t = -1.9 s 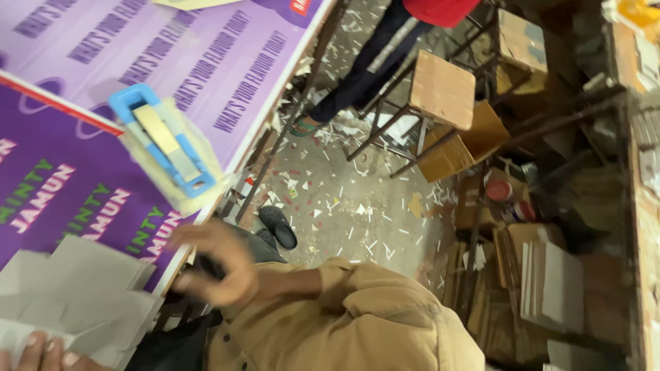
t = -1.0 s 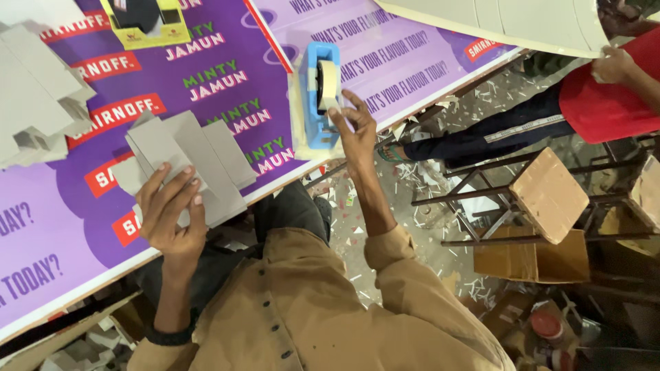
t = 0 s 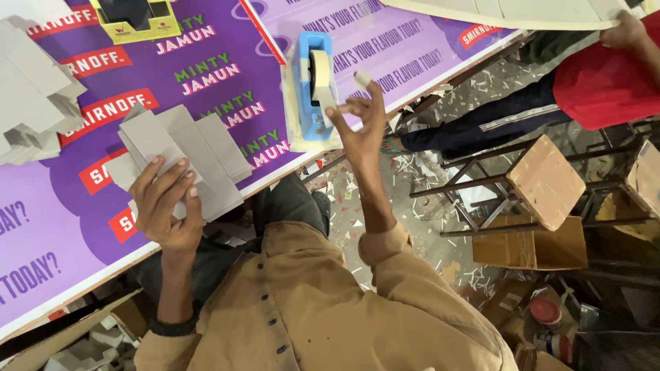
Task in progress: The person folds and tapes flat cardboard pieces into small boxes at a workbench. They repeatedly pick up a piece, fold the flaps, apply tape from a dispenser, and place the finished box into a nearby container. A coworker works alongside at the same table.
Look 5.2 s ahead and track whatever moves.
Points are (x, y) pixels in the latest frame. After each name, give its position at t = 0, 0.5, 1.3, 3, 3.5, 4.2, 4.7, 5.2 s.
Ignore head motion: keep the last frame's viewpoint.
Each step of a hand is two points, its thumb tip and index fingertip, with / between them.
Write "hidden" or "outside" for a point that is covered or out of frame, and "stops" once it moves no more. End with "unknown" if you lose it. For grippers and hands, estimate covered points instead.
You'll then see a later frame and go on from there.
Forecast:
grey cardboard box piece: (155, 146) (126, 154) (172, 147) hidden hidden (215, 184) (167, 154) (172, 152)
short strip of masking tape: (362, 78) (330, 112) (238, 142) hidden hidden hidden (221, 132) hidden
left hand: (186, 186)/(186, 177) (178, 184)/(182, 172) (188, 199)/(179, 162) unknown
right hand: (326, 110)/(359, 76) (299, 166)/(329, 110) (213, 180)/(240, 133) (216, 221)/(203, 193) (244, 228)/(230, 204) (248, 200)/(243, 192) (209, 183)/(220, 129) (220, 183)/(226, 134)

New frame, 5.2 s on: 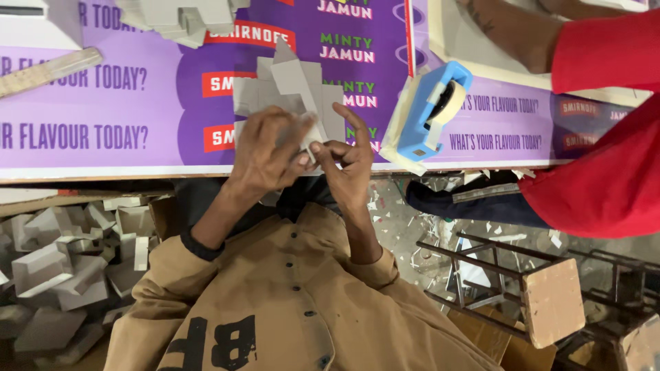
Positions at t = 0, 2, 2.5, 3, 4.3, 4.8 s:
grey cardboard box piece: (294, 98) (269, 130) (306, 134) (271, 131) (286, 82) (288, 88)
short strip of masking tape: hidden hidden hidden hidden (451, 150) (483, 125)
right hand: (312, 145)/(340, 106) (280, 150)/(274, 144) (313, 160)/(322, 150) (376, 173)/(392, 155) (444, 154)/(455, 147) (429, 140)/(483, 129)

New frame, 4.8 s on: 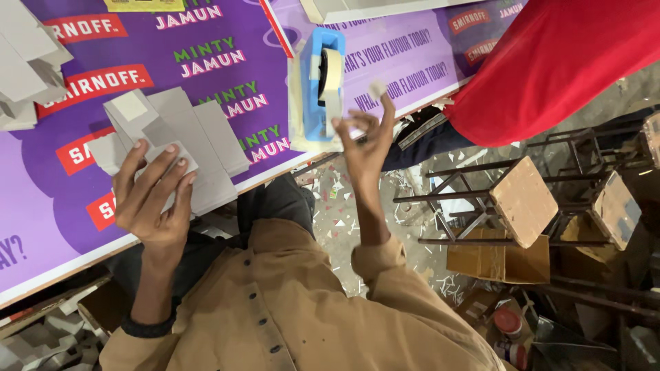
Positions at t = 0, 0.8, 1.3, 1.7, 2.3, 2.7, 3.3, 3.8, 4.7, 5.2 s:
grey cardboard box piece: (147, 132) (139, 140) (148, 134) (146, 138) (134, 140) (135, 171) (136, 148) (143, 148) (141, 138) (173, 195)
short strip of masking tape: (377, 89) (227, 100) (235, 95) (213, 105) (184, 97) (196, 114) (210, 133) (204, 177) hidden hidden
left hand: (189, 171)/(182, 162) (174, 187)/(159, 168) (175, 186)/(183, 155) (171, 179)/(174, 153) (180, 206)/(137, 191) (119, 186)/(91, 171) (165, 188)/(142, 172) (154, 190)/(151, 177) (184, 180)/(173, 162) unknown
right hand: (335, 122)/(380, 92) (183, 172)/(235, 102) (190, 167)/(250, 96) (191, 181)/(220, 114) (170, 168)/(195, 99) (177, 185)/(207, 112) (175, 183)/(160, 145) (201, 175)/(199, 155) (191, 183)/(203, 141) (180, 227)/(184, 183)

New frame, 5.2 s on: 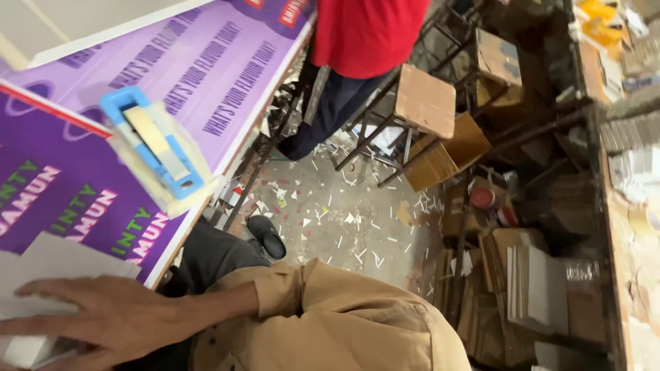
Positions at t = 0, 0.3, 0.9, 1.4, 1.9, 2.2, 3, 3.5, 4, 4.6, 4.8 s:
grey cardboard box piece: (26, 335) (78, 256) hidden hidden hidden hidden hidden hidden hidden hidden hidden
grey cardboard box piece: (67, 266) (67, 266) (46, 299) (38, 289) (118, 306) (96, 320) (49, 332) (118, 338) (152, 342) (25, 272) (23, 260)
right hand: (55, 361)/(32, 316) (91, 277)/(90, 230) (67, 331)/(60, 283) (96, 259)/(105, 199) (143, 272)/(115, 260) (123, 299)/(113, 273) (135, 298)/(138, 300) (169, 336)/(153, 299) (177, 348)/(130, 317) (121, 286)/(82, 259) (96, 271)/(79, 259)

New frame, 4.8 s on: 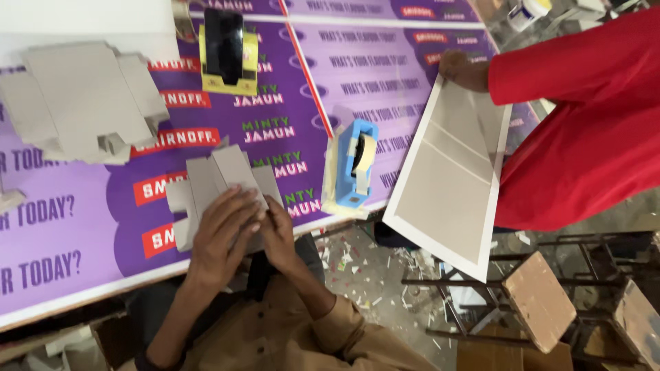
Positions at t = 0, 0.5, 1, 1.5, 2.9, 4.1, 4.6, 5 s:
grey cardboard box piece: (237, 180) (233, 179) (234, 174) (235, 174) (227, 166) (232, 165) (229, 168) (224, 173)
short strip of masking tape: hidden hidden hidden hidden hidden (400, 162) (397, 193) (289, 170)
left hand: (252, 224)/(253, 203) (250, 215)/(250, 201) (249, 210)/(247, 198) (251, 210)/(250, 202) (247, 201)/(247, 197) (247, 200)/(246, 198) (247, 202)/(246, 199) (247, 222)/(237, 207)
right hand: (261, 214)/(254, 200) (260, 210)/(262, 204) (259, 212)/(268, 200) (263, 208)/(266, 198) (362, 194)/(372, 179) (364, 181)/(402, 162) (361, 213)/(393, 190) (256, 218)/(282, 177)

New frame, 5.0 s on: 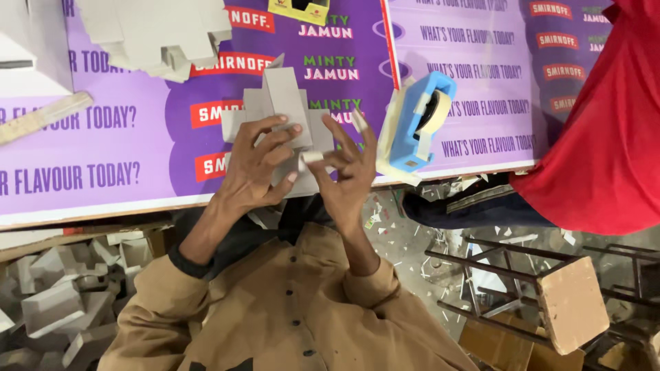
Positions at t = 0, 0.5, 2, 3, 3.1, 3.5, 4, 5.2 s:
grey cardboard box piece: (287, 108) (298, 109) (269, 104) (291, 115) (295, 111) (282, 117) (281, 167) (281, 102)
short strip of masking tape: (359, 121) (347, 113) (296, 127) (302, 152) (305, 148) hidden hidden hidden
left hand: (299, 168)/(293, 150) (300, 163)/(305, 134) (279, 160)/(266, 134) (299, 172)/(296, 152) (296, 174)/(300, 149) (298, 154)/(299, 135) (280, 187)/(222, 123) (292, 148)/(292, 133)
right hand: (309, 166)/(351, 126) (314, 156)/(355, 116) (287, 157)/(301, 114) (304, 153)/(338, 110) (306, 153)/(336, 112) (295, 161)/(313, 130) (315, 198)/(327, 163) (304, 139)/(293, 130)

